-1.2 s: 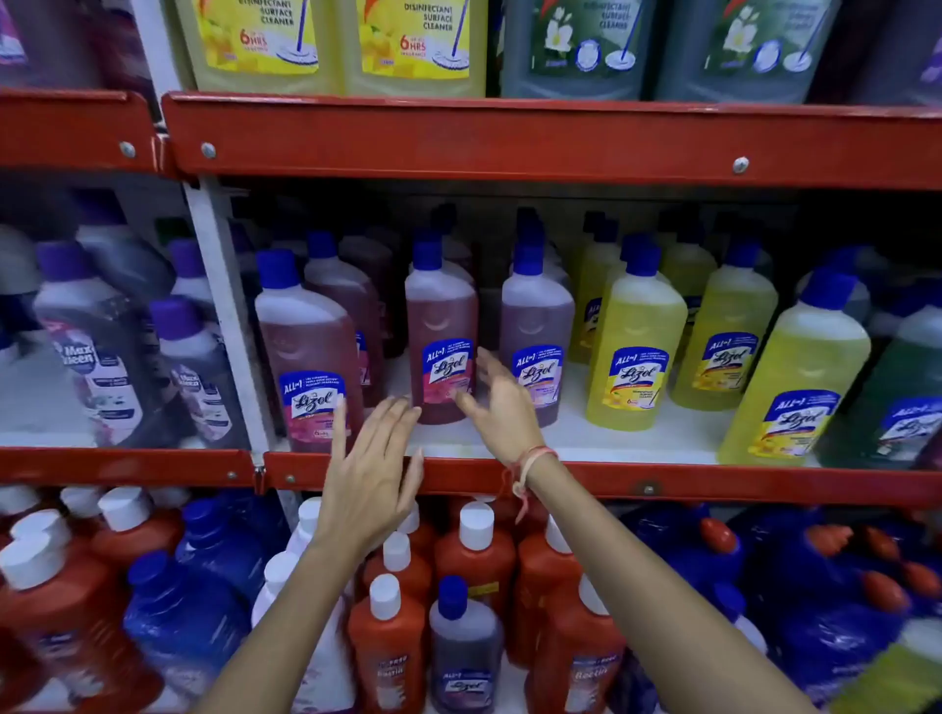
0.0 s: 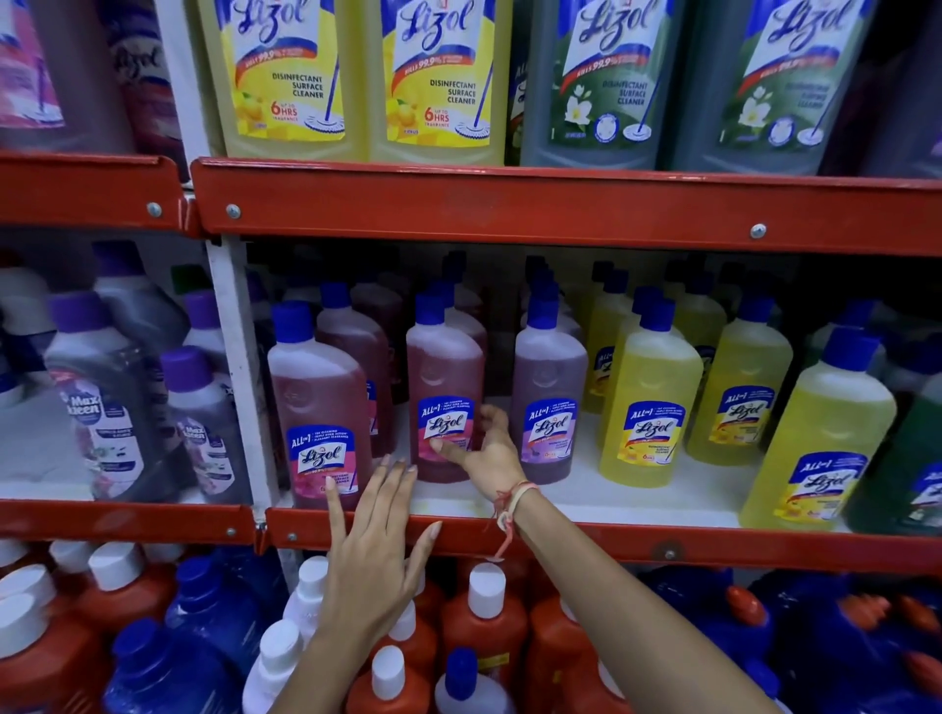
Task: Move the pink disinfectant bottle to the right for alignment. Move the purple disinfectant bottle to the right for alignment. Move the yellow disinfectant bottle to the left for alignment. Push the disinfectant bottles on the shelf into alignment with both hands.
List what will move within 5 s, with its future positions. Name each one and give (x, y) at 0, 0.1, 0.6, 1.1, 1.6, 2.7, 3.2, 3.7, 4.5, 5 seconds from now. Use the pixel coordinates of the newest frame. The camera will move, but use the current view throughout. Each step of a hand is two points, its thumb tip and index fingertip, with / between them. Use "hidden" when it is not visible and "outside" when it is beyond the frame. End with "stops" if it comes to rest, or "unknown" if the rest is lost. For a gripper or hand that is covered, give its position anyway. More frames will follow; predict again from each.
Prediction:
pink Lizol disinfectant bottle: (445, 397) (445, 398) (455, 423) stops
purple Lizol disinfectant bottle: (548, 397) (548, 397) (548, 397) (548, 397) (547, 398) (560, 429) stops
yellow Lizol disinfectant bottle: (652, 400) (652, 400) (652, 400) (652, 400) (652, 400) (652, 400) (652, 400) (657, 413) (678, 437) (677, 435)
left hand: (435, 517)/(410, 471) (435, 518)/(410, 469) (435, 520)/(406, 467) (434, 521)/(406, 469) (437, 519)/(407, 472) (435, 520)/(403, 474) (436, 520)/(402, 478) (438, 522)/(402, 478) (434, 528)/(404, 483) (389, 462)/(400, 424)
right hand: (430, 446)/(472, 414) (430, 445)/(467, 415) (446, 478)/(472, 447) (471, 474)/(496, 436) (530, 438)/(560, 406) (541, 481)/(568, 430) (644, 431)/(689, 408) (657, 438)/(679, 411) (693, 445)/(740, 424) (505, 456)/(491, 439)

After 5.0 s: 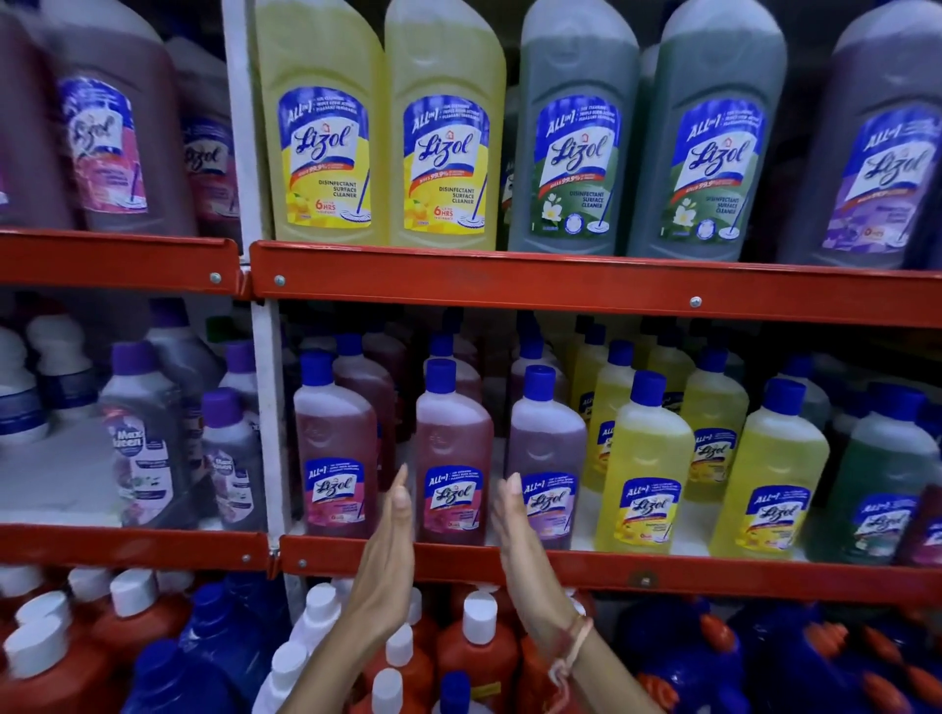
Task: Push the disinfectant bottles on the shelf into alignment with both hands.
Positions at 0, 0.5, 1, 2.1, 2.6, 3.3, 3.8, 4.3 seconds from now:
yellow Lizol disinfectant bottle: (646, 471) (646, 471) (646, 471) (646, 471) (646, 471) (646, 471) (648, 468) (669, 469)
left hand: (400, 487)/(408, 456) (365, 479)/(410, 470) (395, 483)/(433, 512) unknown
right hand: (497, 482)/(485, 472) (474, 474)/(461, 468) (496, 494)/(478, 480) unknown

